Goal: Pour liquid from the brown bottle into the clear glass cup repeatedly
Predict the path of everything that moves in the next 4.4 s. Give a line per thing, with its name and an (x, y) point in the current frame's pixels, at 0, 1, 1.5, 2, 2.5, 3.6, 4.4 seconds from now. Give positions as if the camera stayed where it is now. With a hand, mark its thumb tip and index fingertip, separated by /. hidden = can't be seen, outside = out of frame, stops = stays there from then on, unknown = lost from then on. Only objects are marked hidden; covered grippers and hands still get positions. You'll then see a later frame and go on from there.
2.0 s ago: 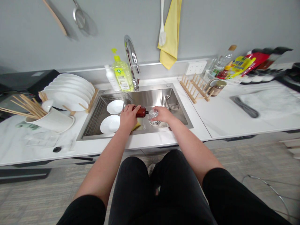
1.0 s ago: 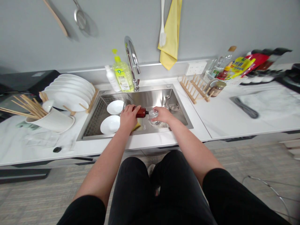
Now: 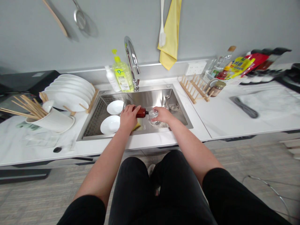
brown bottle: (140, 112) (134, 109) (119, 130) (111, 159) (110, 171) (124, 179) (124, 179)
clear square bottle: (153, 115) (152, 110) (155, 109) (160, 128) (161, 135) stops
white pump top with tube: (70, 144) (70, 144) (70, 144) (70, 144) (70, 144) (64, 146) (135, 137)
left hand: (135, 116)/(140, 106) (139, 115)/(133, 103) (137, 130)/(128, 119) (135, 145)/(126, 129) (135, 148)/(128, 130) (68, 150)/(59, 147) (134, 152)/(133, 140)
right hand: (151, 121)/(152, 112) (151, 114)/(152, 106) (153, 113)/(155, 104) (158, 135)/(160, 121) (160, 144)/(162, 129) stops

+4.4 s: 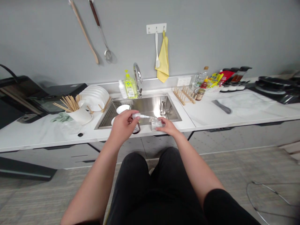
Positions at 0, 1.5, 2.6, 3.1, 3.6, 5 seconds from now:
clear square bottle: (156, 124) (158, 126) (158, 126) (160, 125) (161, 125) (191, 110)
white pump top with tube: (138, 116) (161, 116) hidden hidden hidden (186, 108)
left hand: (138, 117)/(138, 113) (161, 122)/(160, 118) (163, 120)/(158, 119) (158, 124)/(158, 122) (159, 121)/(157, 121) (163, 122)/(160, 120)
right hand: (155, 130)/(157, 120) (155, 129)/(157, 120) (155, 129)/(157, 121) (155, 130)/(157, 121) (155, 130)/(156, 121) (188, 110)/(194, 106)

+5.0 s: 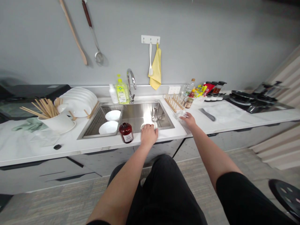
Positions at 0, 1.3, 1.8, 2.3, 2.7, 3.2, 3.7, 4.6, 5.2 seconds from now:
clear square bottle: (48, 139) (48, 139) (48, 139) (32, 145) (137, 151) (151, 162) (147, 162) stops
white pump top with tube: hidden hidden hidden (22, 149) (133, 147) (147, 158) (142, 159) stops
left hand: (157, 129)/(154, 127) (144, 154)/(147, 151) (53, 135)/(26, 142) (48, 139)/(28, 146) (137, 158)/(128, 145) (148, 163)/(151, 159) (147, 160)/(142, 156) (147, 165)/(147, 156) (147, 163)/(145, 156)
right hand: (179, 117)/(184, 114) (154, 129)/(152, 125) (152, 129)/(153, 125) (152, 128)/(152, 125) (140, 162)/(142, 142) (148, 176)/(148, 153) (142, 174)/(145, 156) (143, 174)/(145, 155) (142, 177)/(144, 157)

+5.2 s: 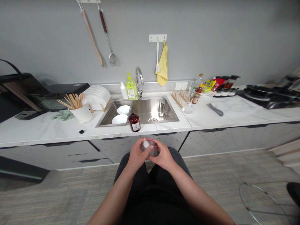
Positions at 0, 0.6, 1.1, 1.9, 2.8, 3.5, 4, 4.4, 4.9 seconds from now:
clear square bottle: (151, 148) (153, 148) (152, 148) (151, 147) (152, 147) (152, 141) (154, 134) stops
white pump top with tube: (146, 144) (148, 144) (147, 143) (140, 138) (140, 136) (90, 133) (88, 128) (89, 128) (91, 127)
left hand: (151, 146)/(150, 141) (151, 147)/(153, 141) (150, 146)/(151, 142) (141, 140)/(140, 135) (141, 138)/(140, 132) (94, 132)/(85, 132) (92, 125)/(89, 126) (93, 126)/(89, 127) (94, 126)/(91, 127)
right hand: (147, 157)/(149, 142) (147, 157)/(150, 142) (147, 157)/(149, 142) (146, 155)/(150, 140) (148, 154)/(152, 140) (150, 148)/(155, 136) (151, 140)/(157, 130) (150, 139)/(155, 129) (151, 138)/(157, 128)

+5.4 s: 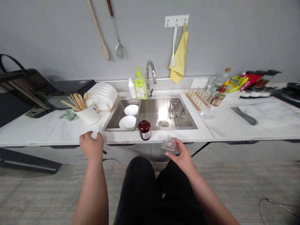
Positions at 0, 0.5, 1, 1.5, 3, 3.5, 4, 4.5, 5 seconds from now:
brown bottle: (145, 129) (144, 130) (146, 121) (149, 103) (150, 108) stops
clear square bottle: (170, 146) (170, 147) (172, 130) (162, 106) (161, 108) stops
left hand: (100, 133)/(95, 132) (145, 138)/(133, 122) (153, 126)/(145, 115) (152, 108)/(148, 100) (149, 112)/(151, 103) (149, 112)/(150, 103) (149, 112)/(151, 103) (148, 111)/(151, 103) (147, 110)/(151, 102)
right hand: (166, 152)/(172, 139) (167, 153)/(173, 140) (168, 138)/(174, 124) (161, 111)/(162, 104) (159, 113)/(160, 107) stops

